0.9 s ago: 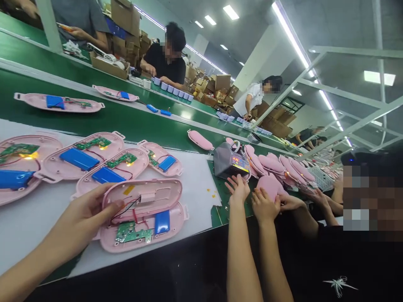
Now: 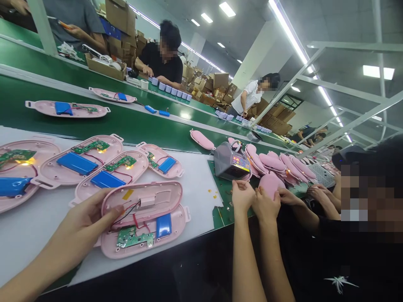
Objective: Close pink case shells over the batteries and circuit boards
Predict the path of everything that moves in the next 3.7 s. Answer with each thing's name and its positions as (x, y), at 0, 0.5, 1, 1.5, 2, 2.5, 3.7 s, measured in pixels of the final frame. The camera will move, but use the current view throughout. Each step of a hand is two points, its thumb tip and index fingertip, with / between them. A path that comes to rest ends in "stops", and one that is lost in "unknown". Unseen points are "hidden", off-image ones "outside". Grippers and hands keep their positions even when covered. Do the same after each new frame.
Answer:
pink case lid: (142, 201) (143, 203) (141, 204) (142, 203) (140, 205) (139, 205) (152, 195)
left hand: (125, 205)/(130, 195) (127, 204)/(127, 195) (123, 206)/(129, 195) (120, 207)/(129, 192) (118, 208)/(122, 197) (123, 206)/(126, 196) (110, 216)/(119, 209)
right hand: (276, 191)/(261, 187) (279, 195)/(263, 190) (280, 197)/(263, 192) (278, 197)/(262, 191) (279, 195)/(261, 190) (270, 187)/(264, 186) (125, 197)/(141, 195)

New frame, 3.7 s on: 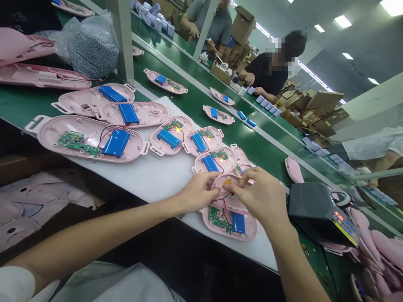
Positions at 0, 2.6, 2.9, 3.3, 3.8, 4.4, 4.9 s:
pink case lid: (230, 190) (283, 165) stops
pink case lid: hidden hidden outside (252, 226) (248, 207) (238, 198) (243, 202)
pink case base with battery and circuit board: hidden (195, 159) (214, 196) (234, 220) stops

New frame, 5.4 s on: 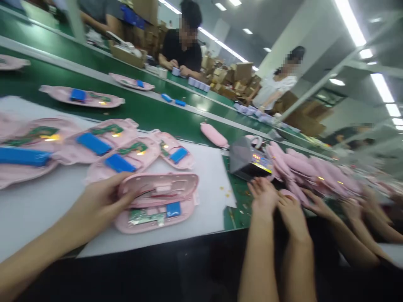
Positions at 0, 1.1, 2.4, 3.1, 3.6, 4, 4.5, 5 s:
pink case lid: hidden (155, 185) (178, 123) (192, 129) (201, 133) stops
pink case base with battery and circuit board: (156, 215) (156, 215) (178, 129) hidden hidden hidden hidden hidden
pink case lid: hidden hidden hidden hidden hidden hidden (167, 203) (162, 193)
pink case base with battery and circuit board: hidden (48, 104) hidden hidden (153, 223) stops
right hand: (278, 189)/(269, 193) (148, 174)/(149, 175) (175, 121)/(190, 110) unknown

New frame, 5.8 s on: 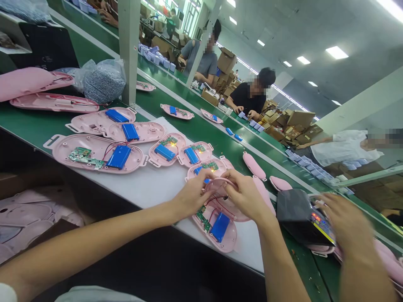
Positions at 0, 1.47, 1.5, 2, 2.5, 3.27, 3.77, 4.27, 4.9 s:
pink case lid: (224, 193) (224, 196) (223, 194) (217, 191) (217, 191) (202, 213) (229, 177) (248, 152) (248, 152)
pink case base with battery and circuit board: (215, 225) (215, 225) (215, 225) (215, 225) (215, 225) (201, 223) hidden hidden hidden
pink case lid: hidden hidden hidden hidden hidden (259, 206) (259, 206) (259, 206) (243, 211)
pink case base with battery and circuit board: hidden hidden hidden hidden hidden (262, 217) (262, 217) (262, 217) (236, 230)
left hand: (215, 188)/(216, 183) (220, 187)/(215, 189) (219, 187)/(215, 189) (209, 191)/(215, 191) (205, 191)/(205, 193) (192, 211)/(218, 196) unknown
right hand: (226, 184)/(220, 184) (308, 202)/(299, 193) (298, 196)/(287, 190) (222, 183)/(218, 191) (215, 184)/(221, 191) (202, 238)/(214, 201) (331, 241)/(318, 236) (332, 244)/(320, 243) (248, 232)/(250, 217)

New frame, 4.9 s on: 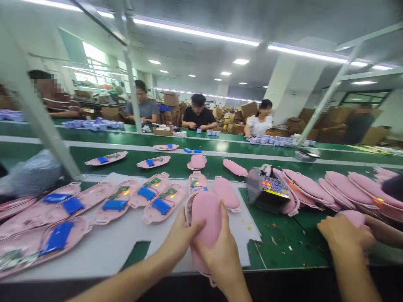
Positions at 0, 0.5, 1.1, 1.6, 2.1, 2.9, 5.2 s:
pink case lid: (207, 220) (189, 245) (199, 219) (200, 224) (189, 222) (185, 214) (181, 249)
pink case base with battery and circuit board: (201, 243) (180, 264) (189, 252) (189, 252) (189, 252) (189, 252) (174, 258)
left hand: (202, 217)/(196, 203) (155, 255)/(161, 261) (166, 235)/(176, 236) (172, 224)/(173, 224) (173, 223)/(165, 212) (170, 220)/(174, 211) (143, 210)/(157, 206)
right hand: (200, 240)/(203, 223) (194, 268)/(178, 223) (205, 219)/(197, 210) (198, 214)/(202, 198) (174, 216)/(178, 199) (171, 214)/(173, 218) (184, 268)/(183, 220)

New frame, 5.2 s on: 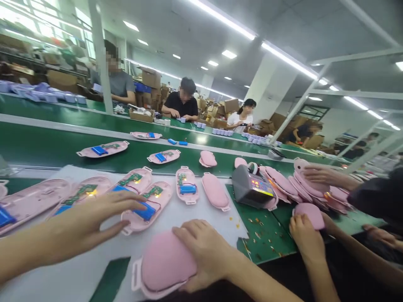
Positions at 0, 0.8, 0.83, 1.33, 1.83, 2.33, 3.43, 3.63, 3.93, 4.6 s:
pink case lid: (169, 259) (193, 153) (199, 157) stops
pink case base with battery and circuit board: (165, 277) (194, 156) (194, 156) hidden hidden hidden hidden hidden hidden hidden
pink case lid: (215, 190) (215, 190) (215, 190) (215, 193) (215, 198) (191, 249) (194, 232) (193, 235) (194, 229) (190, 223)
pink case base with battery and circuit board: (216, 198) (221, 199) (221, 199) (224, 199) (223, 206) (198, 267) (195, 270) stops
left hand: (122, 225)/(142, 217) (176, 152)/(171, 151) (182, 155)/(177, 154) (223, 183)/(217, 175) (219, 191)/(210, 186) (190, 248)/(176, 234) (175, 240)/(177, 242) (178, 235)/(178, 232) (186, 233)/(176, 216) (181, 229)/(186, 223)
right hand: (178, 288)/(174, 229) (194, 154)/(200, 157) (205, 158)/(208, 162) (290, 205)/(283, 209) unknown

